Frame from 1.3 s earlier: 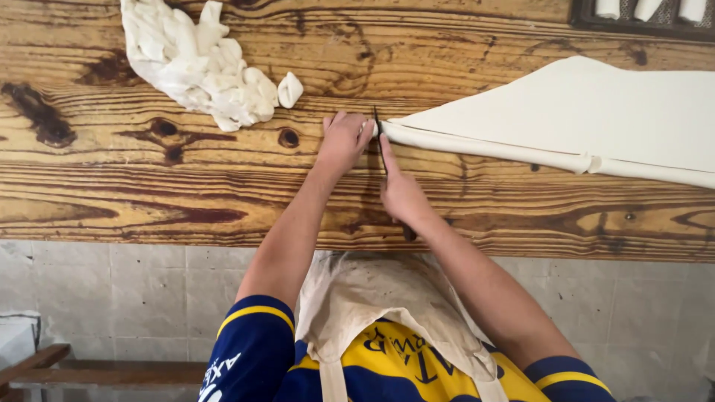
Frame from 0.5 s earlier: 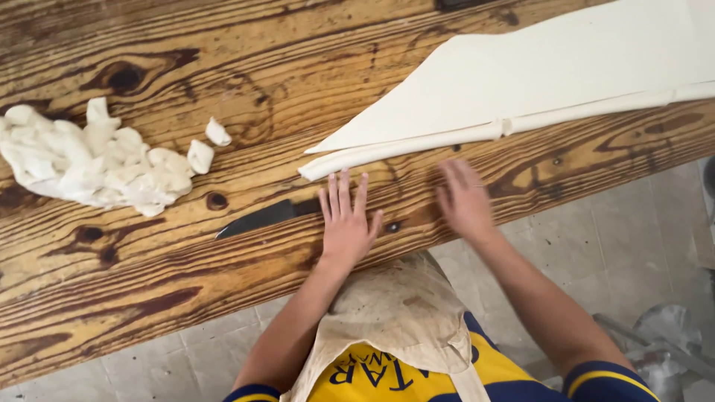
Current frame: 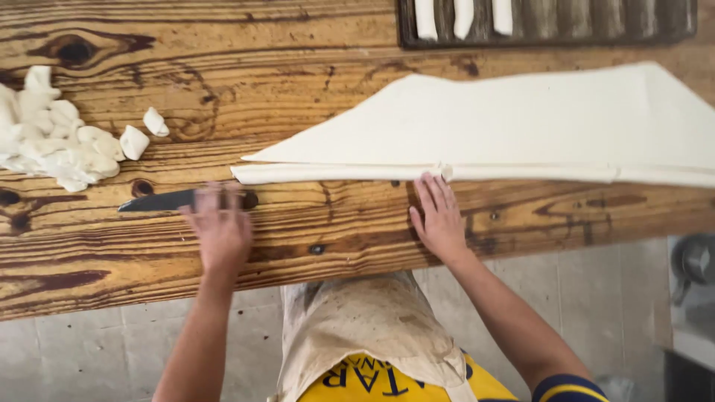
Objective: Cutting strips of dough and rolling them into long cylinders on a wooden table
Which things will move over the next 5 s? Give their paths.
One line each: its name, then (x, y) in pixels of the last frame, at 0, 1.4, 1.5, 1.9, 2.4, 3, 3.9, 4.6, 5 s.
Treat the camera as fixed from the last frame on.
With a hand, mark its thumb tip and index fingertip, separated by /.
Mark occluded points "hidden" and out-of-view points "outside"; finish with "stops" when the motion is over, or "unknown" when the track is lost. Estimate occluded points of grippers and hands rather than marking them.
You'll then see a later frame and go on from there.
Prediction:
black-handled knife: (188, 200) (163, 210) stops
rolled dough strip: (338, 173) (347, 243) (347, 229) (345, 245) (344, 196) (344, 203) (345, 234) (339, 214) (350, 245)
left hand: (244, 213)/(235, 182) (294, 244)/(282, 211) (292, 212)/(277, 180) (321, 271)/(311, 233) (372, 187)/(361, 149) (325, 196)/(305, 161) (304, 248)/(290, 213) (330, 187)/(333, 159) (335, 232)/(344, 208)
right hand: (411, 210)/(416, 180) (400, 243)/(410, 211) (393, 213)/(408, 180) (390, 254)/(396, 219) (366, 172)/(376, 143) (397, 194)/(411, 164) (411, 246)/(419, 215) (365, 175)/(363, 144) (372, 224)/(365, 193)

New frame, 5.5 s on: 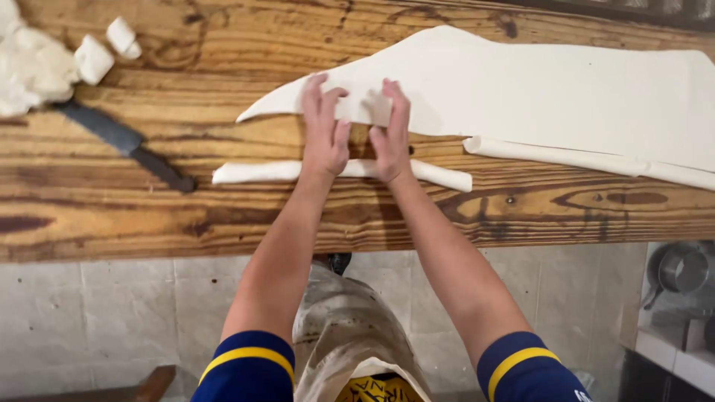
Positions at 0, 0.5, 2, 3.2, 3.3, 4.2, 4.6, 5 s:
rolled dough strip: (351, 169) (365, 207) (363, 183) (358, 198) (367, 178) (349, 197) (355, 205) outside
left hand: (346, 123)/(345, 93) (356, 179)/(357, 141) (315, 227)/(300, 186) (372, 219)/(385, 178) (389, 177)/(395, 137) (344, 209)/(352, 181) (380, 198)/(376, 178) outside
right hand: (376, 135)/(383, 91) (385, 182)/(383, 135) (404, 228)/(419, 193) (414, 241)/(423, 204) (417, 218)/(429, 182) (432, 218)/(451, 192) (485, 141)/(447, 127) outside

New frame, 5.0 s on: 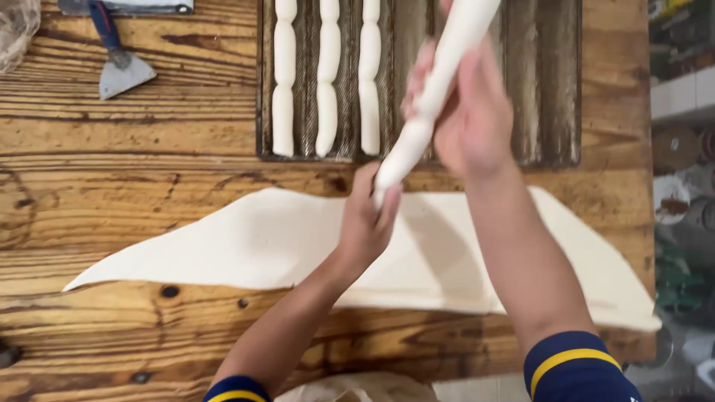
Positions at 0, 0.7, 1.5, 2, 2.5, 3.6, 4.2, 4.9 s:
rolled dough strip: (430, 100) (405, 64) (412, 108) stops
rolled dough strip: (413, 301) (413, 301) (402, 300) (394, 291) (349, 356) (350, 351) (350, 345) (345, 331)
left hand: (390, 188)/(382, 167) (395, 92)/(400, 78) (364, 301)/(369, 276) (362, 311)/(358, 302) (329, 393)/(326, 358) (270, 377)/(256, 342) (241, 358)/(228, 321) (256, 346)/(250, 319)
right hand: (462, 54)/(433, 15) (449, 92)/(432, 76) (458, 306)/(455, 281) (439, 318)/(439, 303) (374, 386)/(372, 357) (427, 374)/(435, 338) (451, 358)/(464, 322) (436, 349)/(445, 320)

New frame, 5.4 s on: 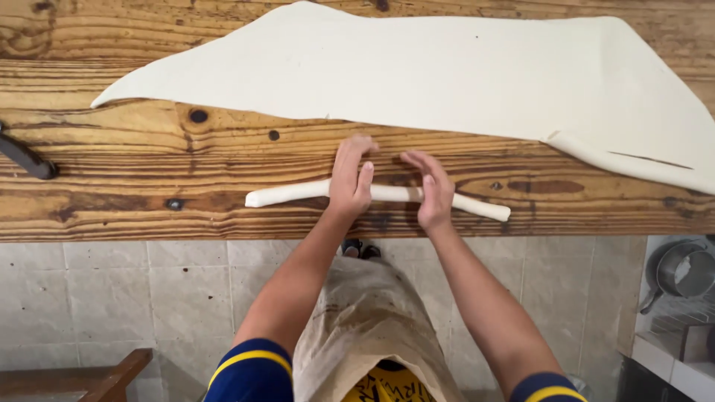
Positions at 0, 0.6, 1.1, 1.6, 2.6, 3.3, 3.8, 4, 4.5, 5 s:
rolled dough strip: (380, 192) (384, 211) (386, 167) (387, 177) (381, 172) (382, 178) (392, 153) (401, 160) (391, 187) (404, 171)
left hand: (366, 162)/(378, 145) (370, 202)/(377, 177) (382, 132)/(380, 102) (386, 157)/(373, 118) (346, 150)/(346, 118) (351, 147)/(341, 105) (377, 144)/(368, 103) (387, 166)/(404, 140) (347, 195)/(345, 170) (382, 184)/(379, 163)
right hand: (434, 175)/(412, 151) (443, 200)/(422, 173) (424, 125)/(422, 90) (418, 168)/(413, 133) (440, 157)/(437, 123) (435, 161)/(446, 124) (447, 162)/(466, 125) (443, 172)/(446, 137) (471, 204)/(478, 179) (461, 154)/(448, 142)

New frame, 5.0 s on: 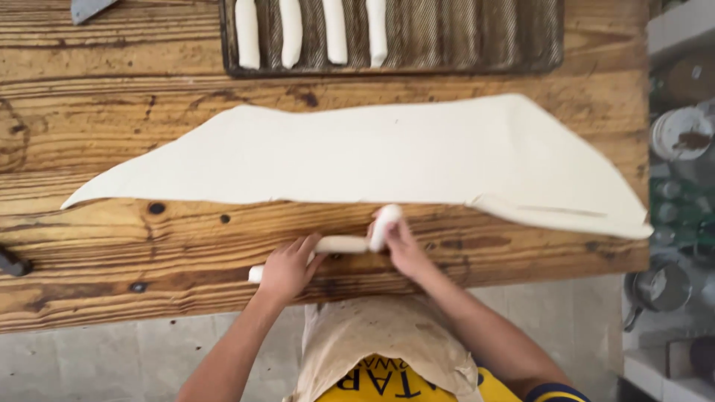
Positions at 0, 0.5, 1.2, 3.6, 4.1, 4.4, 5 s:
rolled dough strip: (341, 245) outside outside outside outside stops
rolled dough strip: (562, 221) (562, 221) (562, 221) (562, 221) (562, 221) (562, 221) (582, 224)
left hand: (324, 256)/(321, 237) (421, 63)/(416, 57) outside outside outside (456, 160)/(465, 157) (514, 231)/(519, 205)
right hand: (386, 228)/(377, 216) outside outside unknown

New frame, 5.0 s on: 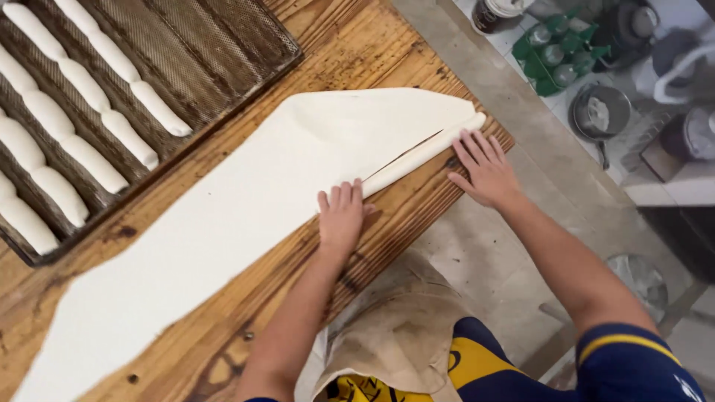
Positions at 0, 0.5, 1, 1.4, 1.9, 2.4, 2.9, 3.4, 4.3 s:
rolled dough strip: (411, 160) (395, 164) (424, 209) (375, 235) (376, 232) (348, 206) (341, 206) (338, 208) (344, 220)
left hand: (370, 204)/(357, 180) (378, 195)/(370, 178) (385, 258)/(371, 237) (343, 286)/(313, 270) (385, 274)/(347, 256) (354, 199)/(314, 182) (308, 226)/(271, 212) (259, 246)/(221, 242) (278, 272)/(244, 263)
right hand: (447, 173)/(452, 137) (464, 153)/(453, 140) (504, 183)/(484, 164) (418, 200)/(402, 168) (422, 214)/(402, 189) (361, 183)/(349, 151) (387, 164)/(374, 129) (400, 142)/(393, 105) (414, 170)/(403, 143)

